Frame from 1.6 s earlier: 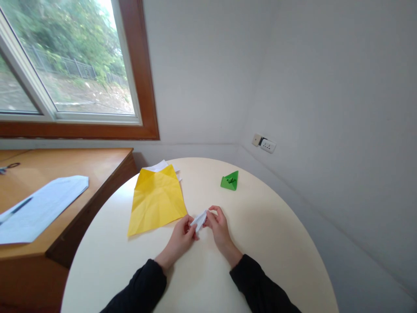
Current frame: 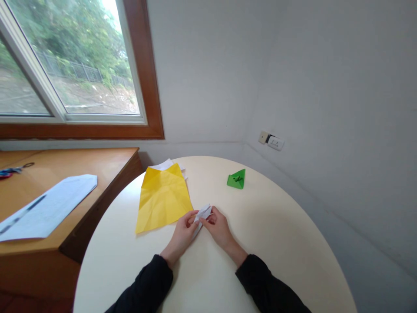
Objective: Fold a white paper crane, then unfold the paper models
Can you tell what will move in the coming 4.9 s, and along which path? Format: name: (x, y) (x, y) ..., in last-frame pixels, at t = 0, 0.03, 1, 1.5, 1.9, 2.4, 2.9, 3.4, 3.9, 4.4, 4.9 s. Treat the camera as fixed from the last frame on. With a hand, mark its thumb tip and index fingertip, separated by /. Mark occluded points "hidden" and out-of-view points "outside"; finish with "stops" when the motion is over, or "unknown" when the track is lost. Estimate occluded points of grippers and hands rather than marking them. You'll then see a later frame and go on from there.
left hand: (203, 220)/(201, 212) (203, 219)/(201, 212) (200, 216)/(198, 209) (198, 213)/(193, 210) (203, 218)/(200, 218) (201, 220)/(200, 221) (199, 221)/(199, 221) (198, 221)/(201, 221) (197, 217)/(196, 220) (201, 216)/(201, 224) (200, 215)/(201, 223)
right hand: (199, 218)/(203, 213) (200, 218)/(203, 211) (205, 219)/(204, 209) (204, 220)/(198, 214) (205, 218)/(203, 217) (206, 217)/(207, 215) (205, 219)/(205, 221) (207, 218)/(207, 221) (203, 219)/(203, 222) (204, 217)/(209, 229) (205, 215)/(208, 228)

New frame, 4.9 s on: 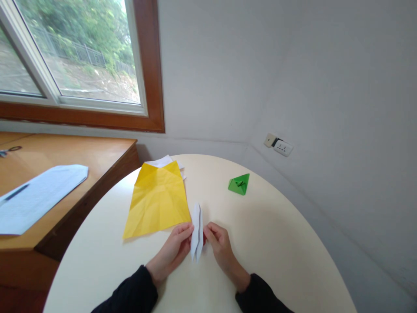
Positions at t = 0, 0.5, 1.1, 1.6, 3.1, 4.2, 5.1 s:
white origami paper: (197, 232) (202, 236) (199, 237) (199, 239) (198, 242) (200, 244) (197, 239)
left hand: (198, 226)/(198, 234) (204, 233)/(203, 231) (200, 230)/(198, 233) (198, 228)/(198, 229) (194, 235)/(195, 231) (201, 229)/(198, 233) (195, 226)/(195, 229)
right hand: (203, 226)/(206, 241) (198, 231)/(196, 237) (195, 234)/(205, 242) (198, 233)/(201, 238) (201, 235)/(201, 237) (204, 223)/(204, 219) (200, 229)/(198, 224)

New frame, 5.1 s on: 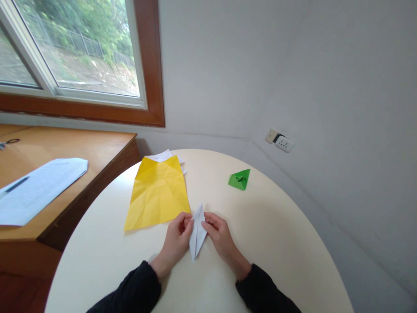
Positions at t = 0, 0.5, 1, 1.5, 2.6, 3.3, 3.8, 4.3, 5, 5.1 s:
white origami paper: (197, 232) (197, 227) (198, 227) (195, 227) (200, 227) (201, 227) (201, 226) (199, 222) stops
left hand: (195, 219)/(195, 223) (197, 219)/(194, 213) (200, 222)/(197, 217) (198, 220)/(201, 215) (199, 228)/(204, 225) (197, 229)/(200, 227) (199, 224)/(196, 228) (199, 222)/(196, 216) (194, 221)/(197, 221) (193, 221)/(197, 221)
right hand: (201, 223)/(199, 218) (202, 220)/(203, 210) (203, 219)/(204, 209) (200, 224)/(200, 209) (204, 224)/(203, 225) (209, 223)/(205, 225) (206, 222)/(205, 226) (203, 224)/(202, 211) (204, 222)/(202, 221) (205, 222)/(203, 223)

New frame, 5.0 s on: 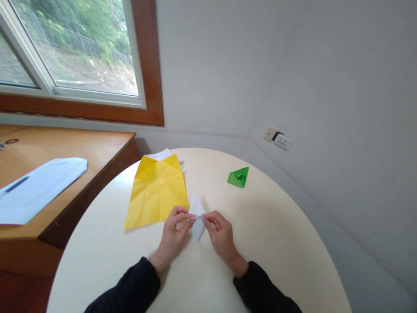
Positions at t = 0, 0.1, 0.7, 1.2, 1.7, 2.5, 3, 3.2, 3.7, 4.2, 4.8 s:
white origami paper: (197, 218) (198, 217) (200, 217) (199, 216) (189, 205) (190, 143) (195, 146) (195, 146) (188, 148) stops
left hand: (193, 218)/(196, 218) (192, 218)/(196, 218) (195, 225)/(200, 226) (190, 219)/(191, 221) (184, 205)/(179, 210) (190, 153)/(184, 146) (186, 142)/(197, 144) (189, 145)/(196, 146) (184, 145)/(188, 144) (176, 145)/(184, 142) (181, 145)/(186, 145)
right hand: (203, 219)/(201, 218) (204, 219)/(202, 220) (203, 225)/(202, 217) (208, 217)/(211, 209) (206, 214)/(217, 199) (191, 156)/(197, 154) (187, 161)/(190, 150) (187, 161)/(190, 151) (203, 151)/(208, 142) (221, 149)/(216, 150) (213, 158)/(196, 155)

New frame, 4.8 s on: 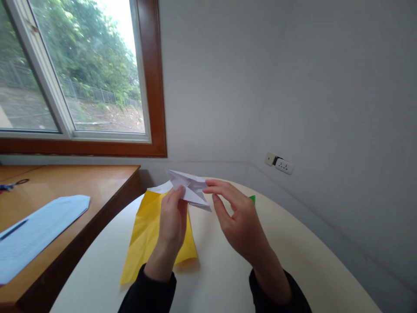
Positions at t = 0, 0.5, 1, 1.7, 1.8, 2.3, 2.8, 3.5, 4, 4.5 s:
white origami paper: (191, 189) (198, 192) (199, 196) (200, 201) (201, 201) (202, 203) (203, 204) (207, 197) (204, 193) (179, 191)
left hand: (185, 184)/(190, 183) (189, 185)/(192, 181) (191, 187)/(194, 183) (188, 179)/(205, 182) (188, 179)/(207, 181) (188, 181)/(207, 180) (197, 184)/(213, 180) (205, 198)/(210, 191) (189, 188)/(194, 186) (161, 189)/(164, 192)
right hand: (217, 196)/(200, 195) (209, 193)/(202, 191) (198, 205)/(199, 178) (186, 230)/(205, 169) (185, 231)/(206, 169) (183, 235)/(211, 169) (183, 240)/(207, 171) (189, 228)/(210, 168) (223, 187)/(240, 165) (230, 185)/(245, 164)

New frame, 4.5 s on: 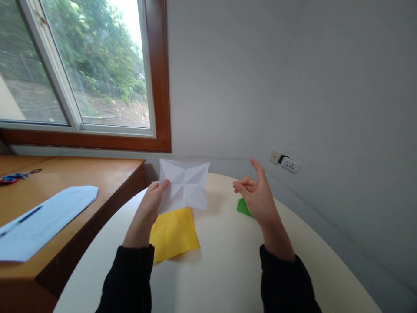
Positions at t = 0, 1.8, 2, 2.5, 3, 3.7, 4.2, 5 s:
white origami paper: (183, 184) (168, 224) stops
green origami model: (243, 207) (248, 201) (246, 200) (244, 173) (207, 174) (178, 186) (187, 189) (187, 193)
right hand: (233, 181)/(249, 160) (239, 204)/(240, 204) (239, 205)/(241, 208) (246, 189)/(244, 188) (222, 190)/(218, 191) (194, 201)/(191, 208) (202, 191)/(201, 194) (193, 205)/(183, 197)

